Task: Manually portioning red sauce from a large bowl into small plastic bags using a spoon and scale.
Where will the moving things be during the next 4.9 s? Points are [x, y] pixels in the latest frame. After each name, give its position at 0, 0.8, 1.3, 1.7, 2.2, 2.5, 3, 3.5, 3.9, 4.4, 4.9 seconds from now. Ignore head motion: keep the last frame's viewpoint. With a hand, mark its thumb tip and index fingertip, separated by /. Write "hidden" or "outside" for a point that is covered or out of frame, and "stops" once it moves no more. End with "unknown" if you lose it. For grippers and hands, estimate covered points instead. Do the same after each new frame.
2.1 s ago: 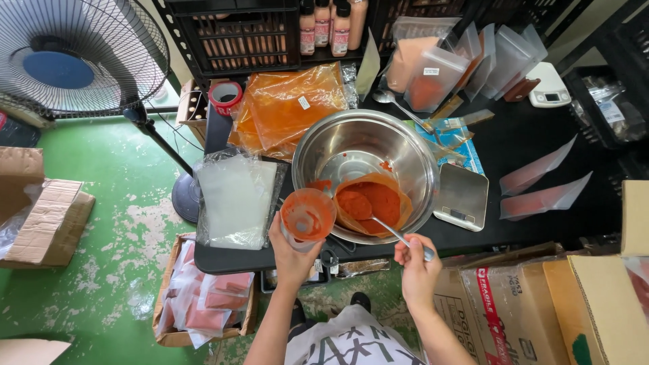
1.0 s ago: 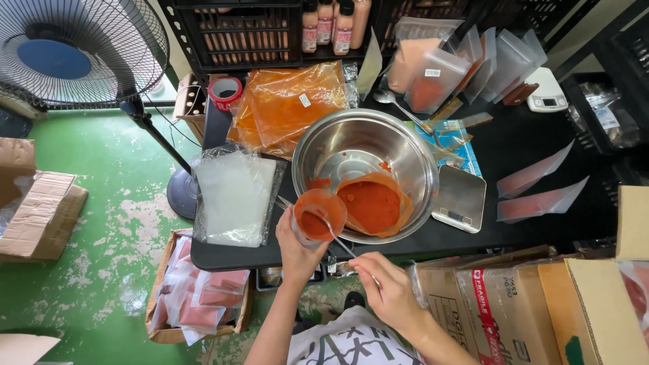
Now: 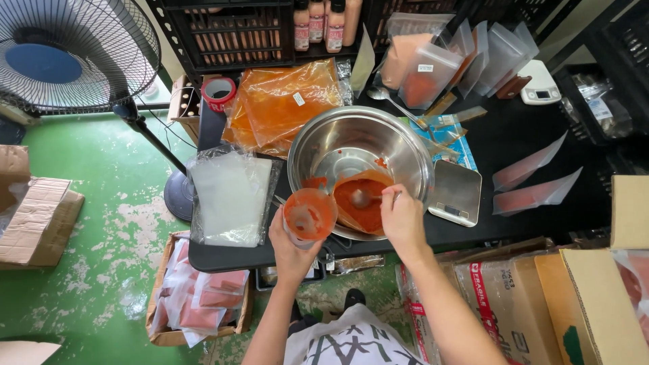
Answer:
metal spoon: [375, 198] [374, 190] [370, 184] [391, 208] [365, 220] [377, 221] [409, 224] [348, 238] [337, 246] [405, 226] [383, 237]
right hand: [388, 189]/[382, 200] [382, 172]/[385, 167] [371, 175]/[376, 172] [395, 219]/[394, 228] [369, 231]/[373, 239] [400, 228]/[407, 235] [448, 239]/[457, 250] [365, 265]/[370, 269] [358, 271]/[360, 270] [424, 248]/[418, 239] [407, 246]/[397, 246]

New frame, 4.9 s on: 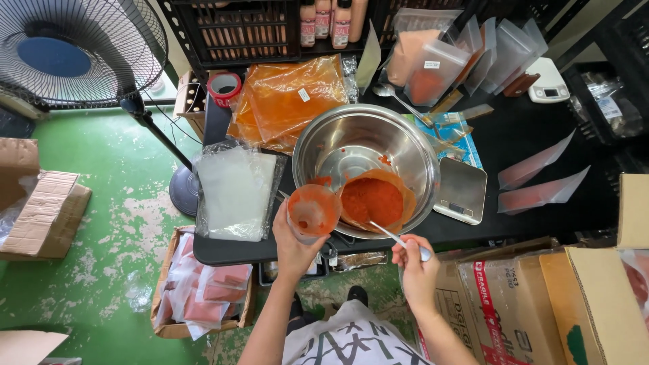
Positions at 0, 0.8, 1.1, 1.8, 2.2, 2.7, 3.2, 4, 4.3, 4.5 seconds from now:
metal spoon: [386, 232] [365, 224] [347, 230] [398, 223] [390, 222] [394, 218] [382, 222] [368, 220] [373, 218] [374, 217]
orange-stained plastic funnel with small clear pouch: [313, 212] [321, 208] [315, 209] [314, 211] [314, 210] [283, 198] [278, 195] stops
left hand: [328, 235]/[286, 202] [332, 233]/[291, 199] [331, 234]/[288, 201] [329, 234]/[286, 201] [327, 234]/[288, 200] [308, 216]/[262, 193] [328, 251]/[322, 236] [354, 210]/[346, 193] [358, 204]/[350, 193] [357, 204]/[349, 195]
right hand: [410, 241]/[400, 241] [390, 239]/[379, 236] [364, 256]/[357, 247] [408, 252]/[402, 245] [401, 249]/[395, 241] [407, 241]/[400, 235] [390, 232]/[383, 230] [381, 240]/[372, 239] [384, 236]/[375, 235] [385, 237]/[377, 236]

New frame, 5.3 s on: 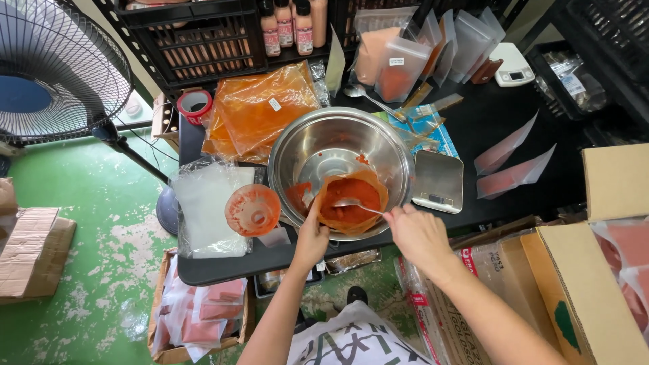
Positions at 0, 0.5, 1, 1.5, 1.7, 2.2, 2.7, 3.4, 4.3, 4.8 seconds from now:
metal spoon: [367, 209] [351, 220] [349, 227] [359, 207] [340, 207] [333, 211] [349, 211] [335, 201] [369, 218] [335, 219]
left hand: [327, 226]/[323, 187] [307, 195]/[316, 181] [303, 187]/[312, 178] [298, 185]/[310, 179] [298, 182]/[313, 176] [295, 179]/[307, 174] [290, 179]/[306, 173] [300, 170]/[319, 170] [291, 179]/[312, 173] [292, 175]/[311, 172]
right hand: [385, 219]/[396, 227] [366, 235]/[377, 237] [360, 239]/[372, 246] [368, 218]/[379, 226] [349, 222]/[361, 230] [344, 224]/[354, 231] [362, 226]/[369, 235] [343, 215]/[354, 226] [381, 231]/[391, 239] [347, 234]/[358, 245]

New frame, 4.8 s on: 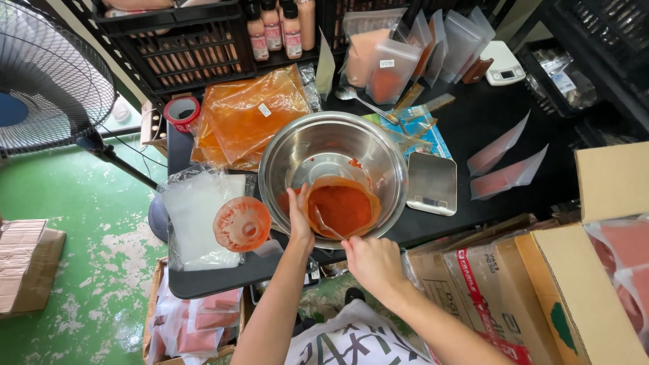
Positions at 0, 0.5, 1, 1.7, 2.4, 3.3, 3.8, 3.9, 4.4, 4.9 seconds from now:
metal spoon: [332, 229] [338, 219] [333, 232] [354, 208] [331, 206] [376, 214] [351, 213] [361, 205] [371, 219] [332, 211]
left hand: [286, 186]/[306, 181] [282, 186]/[299, 179] [288, 187]/[308, 180] [290, 178]/[316, 173] [292, 183]/[311, 177] [293, 178]/[322, 174] [293, 180]/[320, 177] [292, 181]/[318, 178] [290, 185]/[318, 180] [294, 178]/[321, 173]
right hand: [344, 245]/[356, 255] [349, 233]/[358, 243] [345, 248]/[355, 254] [364, 222]/[375, 230] [338, 219]/[349, 227] [382, 224]/[398, 235] [358, 226]/[364, 234] [370, 219]/[378, 229] [382, 231]/[394, 243] [338, 230]/[349, 239]

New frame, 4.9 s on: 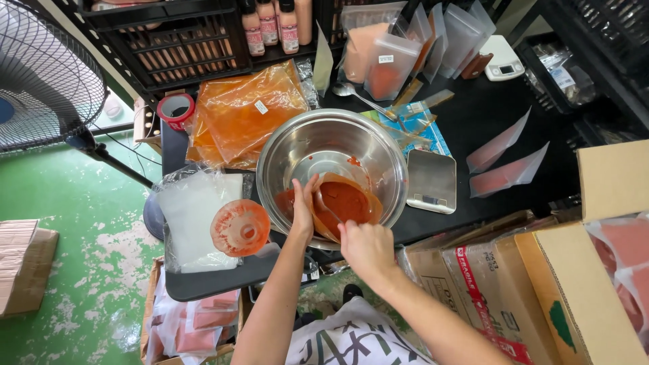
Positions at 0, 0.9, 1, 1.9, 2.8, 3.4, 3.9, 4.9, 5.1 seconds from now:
metal spoon: [331, 212] [337, 209] [333, 214] [358, 206] [324, 220] [345, 218] [332, 215] [328, 221] [328, 220]
right hand: [337, 231]/[349, 240] [343, 224]/[353, 236] [338, 229]/[350, 240] [364, 221]/[375, 233] [330, 234]/[340, 244] [352, 232]/[363, 241] [337, 230]/[349, 239] [340, 239]/[351, 245] [339, 238]/[349, 244]

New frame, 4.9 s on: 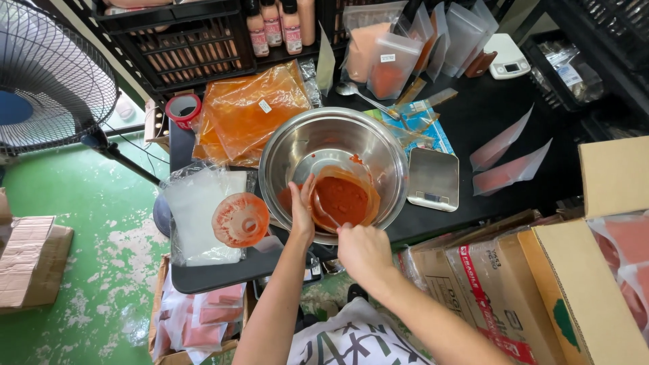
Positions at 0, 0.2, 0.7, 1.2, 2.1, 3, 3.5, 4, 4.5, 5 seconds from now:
metal spoon: [329, 216] [328, 215] [360, 195] [326, 217] [360, 215] [334, 213] [360, 211] [330, 209] [347, 204] [329, 210]
left hand: [287, 180]/[313, 172] [291, 178]/[314, 169] [288, 177]/[318, 169] [288, 172]/[314, 166] [288, 179]/[316, 173] [289, 174]/[314, 169] [293, 171]/[317, 171] [289, 161]/[314, 163] [292, 167]/[318, 167] [294, 171]/[315, 168]
right hand: [339, 233]/[351, 240] [339, 233]/[349, 238] [366, 207]/[379, 219] [337, 235]/[346, 241] [372, 224]/[380, 237] [342, 232]/[353, 245] [368, 223]/[381, 233] [339, 225]/[352, 233] [354, 218]/[368, 231] [336, 228]/[348, 235]

